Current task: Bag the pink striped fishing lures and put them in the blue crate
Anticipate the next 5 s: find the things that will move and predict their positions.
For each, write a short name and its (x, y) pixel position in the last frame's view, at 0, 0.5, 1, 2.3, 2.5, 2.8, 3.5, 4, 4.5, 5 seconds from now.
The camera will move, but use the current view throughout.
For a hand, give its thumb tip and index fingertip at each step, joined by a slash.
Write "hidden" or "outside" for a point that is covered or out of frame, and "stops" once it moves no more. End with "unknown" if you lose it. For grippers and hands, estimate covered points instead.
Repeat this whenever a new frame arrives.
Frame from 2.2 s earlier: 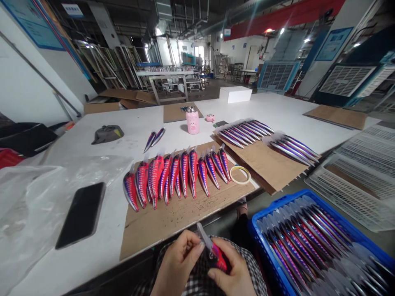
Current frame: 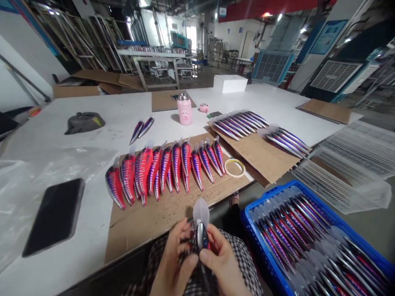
pink and purple striped fishing lure: (202, 245) (176, 225) (163, 244) stops
white-handled craft knife with teal end: (226, 152) (226, 152) hidden (218, 178) (196, 214) (194, 220) (192, 246) (192, 253) (192, 252) (187, 216)
right hand: (204, 257)/(199, 225) (173, 246)/(174, 228) (222, 152)/(220, 152) (210, 188)/(210, 185) (184, 223)/(183, 224) (181, 228)/(178, 226) (177, 234)/(172, 232) (172, 242)/(170, 246) (173, 242)/(169, 244) (169, 227)/(169, 231)

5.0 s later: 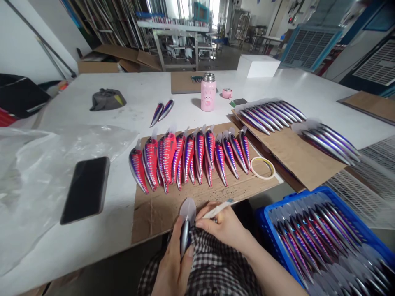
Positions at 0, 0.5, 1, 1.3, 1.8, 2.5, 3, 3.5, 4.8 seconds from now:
pink and purple striped fishing lure: (185, 236) (186, 237) (186, 236) (186, 237) (186, 237) (186, 236) (186, 235) (187, 236) (180, 261)
white-handled craft knife with teal end: (214, 212) (209, 210) (211, 208) (209, 209) (210, 209) (210, 205) (211, 203) (219, 218) (233, 236)
right hand: (196, 222)/(195, 225) (192, 223)/(193, 225) (193, 222)/(193, 223) (193, 219)/(193, 222) (193, 222)/(193, 224) (194, 214)/(193, 219) (194, 213)/(193, 218) (197, 216)/(195, 215) (211, 234)/(205, 230)

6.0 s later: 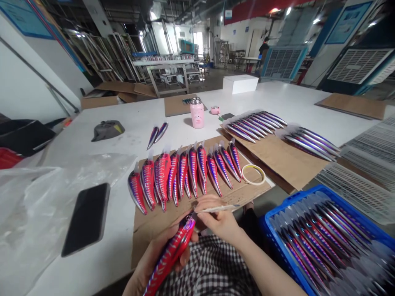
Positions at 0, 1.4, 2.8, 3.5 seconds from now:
left hand: (181, 224)/(196, 237) (185, 223)/(191, 211) stops

